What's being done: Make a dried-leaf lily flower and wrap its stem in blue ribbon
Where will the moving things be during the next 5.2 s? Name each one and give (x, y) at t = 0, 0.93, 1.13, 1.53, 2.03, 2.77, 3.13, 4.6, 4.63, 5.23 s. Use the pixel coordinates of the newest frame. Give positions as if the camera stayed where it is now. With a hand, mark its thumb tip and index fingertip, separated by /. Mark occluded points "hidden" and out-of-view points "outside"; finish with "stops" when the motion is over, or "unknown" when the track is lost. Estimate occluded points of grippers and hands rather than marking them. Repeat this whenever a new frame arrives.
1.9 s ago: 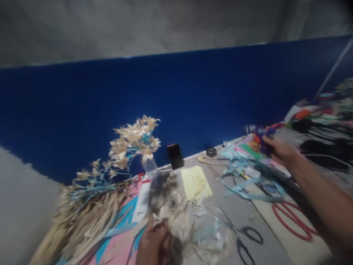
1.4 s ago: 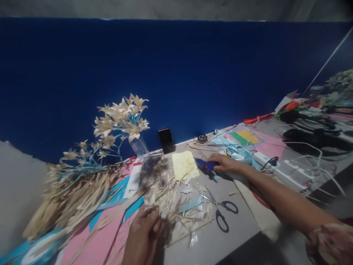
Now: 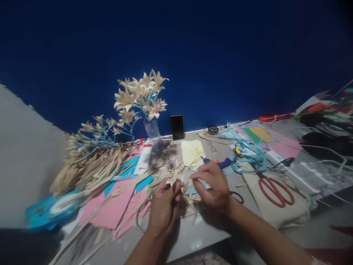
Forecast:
small dried-leaf lily flower: (175, 179) (174, 186) (172, 186) (178, 184) (182, 182) (178, 185) (174, 190) (176, 192) (176, 191) (179, 191)
left hand: (181, 182)/(177, 187) (178, 190)/(174, 191) (175, 189)/(172, 192) (179, 185)/(180, 192) (184, 183)/(184, 187) (179, 186)/(178, 191) (172, 189)/(173, 189) (174, 194)/(175, 196) stops
right hand: (194, 180)/(189, 181) (199, 181)/(198, 183) (191, 184)/(190, 186) (185, 181)/(185, 183) (186, 181)/(184, 182) (184, 185)/(182, 189) (181, 195)/(178, 197) (177, 195)/(179, 194) (176, 195)/(179, 193) (187, 189)/(185, 190)

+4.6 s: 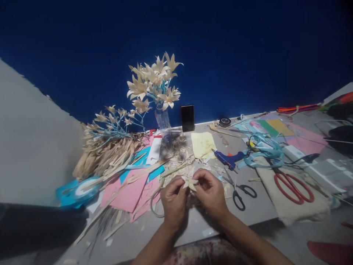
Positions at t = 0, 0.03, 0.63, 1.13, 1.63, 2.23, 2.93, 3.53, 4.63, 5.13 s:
small dried-leaf lily flower: (190, 183) (190, 182) (193, 182) (193, 183) (191, 182) (183, 182) (181, 168) stops
left hand: (188, 184)/(188, 186) (188, 184)/(189, 186) (191, 183)/(189, 185) (191, 186)/(189, 186) (189, 185)/(189, 188) (179, 181)/(180, 181) (176, 167)/(178, 166) (176, 167)/(180, 166) (181, 170)/(181, 176) (184, 169)/(183, 175)
right hand: (191, 186)/(193, 184) (191, 186)/(193, 184) (203, 181)/(200, 181) (196, 181)/(199, 190) (197, 182)/(199, 191) (191, 189)/(193, 196) (184, 177)/(187, 182) (185, 179)/(188, 184) (188, 179)/(188, 183) (185, 181)/(188, 186)

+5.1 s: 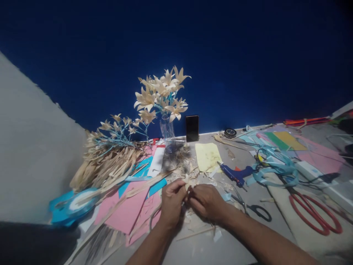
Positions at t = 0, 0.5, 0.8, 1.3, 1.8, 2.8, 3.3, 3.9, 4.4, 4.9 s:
blue hot glue gun: (236, 174) (236, 174) (236, 174) (232, 173) (233, 175) (240, 190) (240, 192) (241, 193) (243, 194) (243, 172)
small dried-leaf lily flower: (188, 183) (185, 181) (184, 179) (187, 180) (190, 176) (203, 179) (204, 180) (204, 181) (204, 181) (200, 181)
left hand: (189, 185)/(188, 192) (185, 180)/(184, 188) (185, 181)/(182, 185) (192, 179)/(187, 182) (195, 175)/(191, 180) (204, 180)/(203, 182) (205, 181)/(205, 184) (205, 181)/(204, 185) (206, 183)/(204, 186) (204, 181)/(196, 184)
right hand: (190, 199)/(193, 204) (189, 198)/(191, 203) (209, 187)/(209, 195) (245, 174)/(237, 168) (246, 173)/(238, 169) (243, 197)/(233, 192) (241, 199)/(235, 195) (241, 199)/(237, 199) (242, 199)/(241, 199) (248, 174)/(244, 171)

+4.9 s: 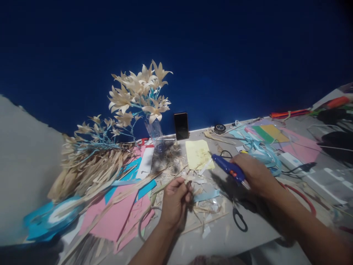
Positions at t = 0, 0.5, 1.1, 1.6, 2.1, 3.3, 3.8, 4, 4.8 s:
blue hot glue gun: (229, 169) (224, 160) (226, 163) stops
left hand: (190, 182)/(184, 185) (192, 183)/(186, 187) (192, 186)/(190, 193) (191, 187)/(189, 193) (192, 185)/(189, 188) (192, 185)/(191, 190) (190, 182)/(187, 182) (191, 183)/(184, 170) (194, 185)/(190, 182)
right hand: (234, 170)/(230, 168) (235, 164)/(224, 155) (196, 186)/(201, 193) (196, 186)/(200, 194) (196, 185)/(198, 190) (194, 187)/(197, 188) (191, 183)/(192, 182) (190, 184)/(193, 186) (195, 183)/(193, 184)

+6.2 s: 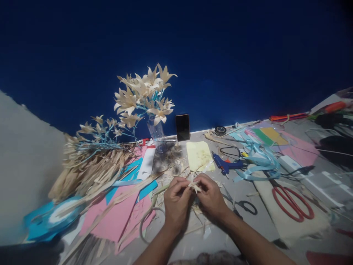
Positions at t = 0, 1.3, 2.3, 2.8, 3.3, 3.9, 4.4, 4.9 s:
small dried-leaf lily flower: (194, 185) (190, 184) (185, 183) (159, 185) (147, 189) (142, 192) (137, 185) (140, 189)
long curled dried leaf strip: (161, 190) (161, 190) (161, 190) (161, 190) (161, 190) (163, 188) (171, 192) (167, 201)
left hand: (192, 186)/(194, 187) (194, 188)/(191, 192) (195, 182)/(186, 182) (171, 189)/(165, 191) (156, 191)/(153, 193) (149, 191)/(142, 195) (143, 191)/(141, 195) (146, 192)/(142, 200)
right hand: (197, 191)/(194, 190) (191, 192)/(194, 192) (207, 172)/(206, 175) (250, 196)/(245, 194) unknown

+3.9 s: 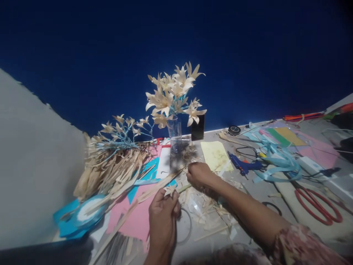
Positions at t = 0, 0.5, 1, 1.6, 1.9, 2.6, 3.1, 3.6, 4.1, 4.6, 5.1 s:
small dried-leaf lily flower: (170, 191) (165, 184) (168, 188) (170, 184) (177, 182) (183, 183) (183, 183) (182, 183) (182, 183) (183, 184) (184, 188)
long curled dried leaf strip: (185, 187) (194, 191) (191, 200) (191, 200) (191, 200) hidden hidden hidden hidden hidden hidden
left hand: (179, 190)/(169, 194) (174, 190)/(170, 194) (176, 192)/(171, 199) (178, 190)/(174, 194) (184, 189)/(181, 190) (191, 191)/(189, 191) (190, 192)/(187, 193) (190, 192)/(188, 193) (190, 191)/(187, 193) (192, 192)/(189, 194) (195, 194)/(192, 195)
right hand: (188, 173)/(190, 174) (197, 165)/(194, 164) (185, 172)/(184, 172) (201, 171)/(202, 172) (213, 198)/(213, 205) (206, 208)/(206, 218) stops

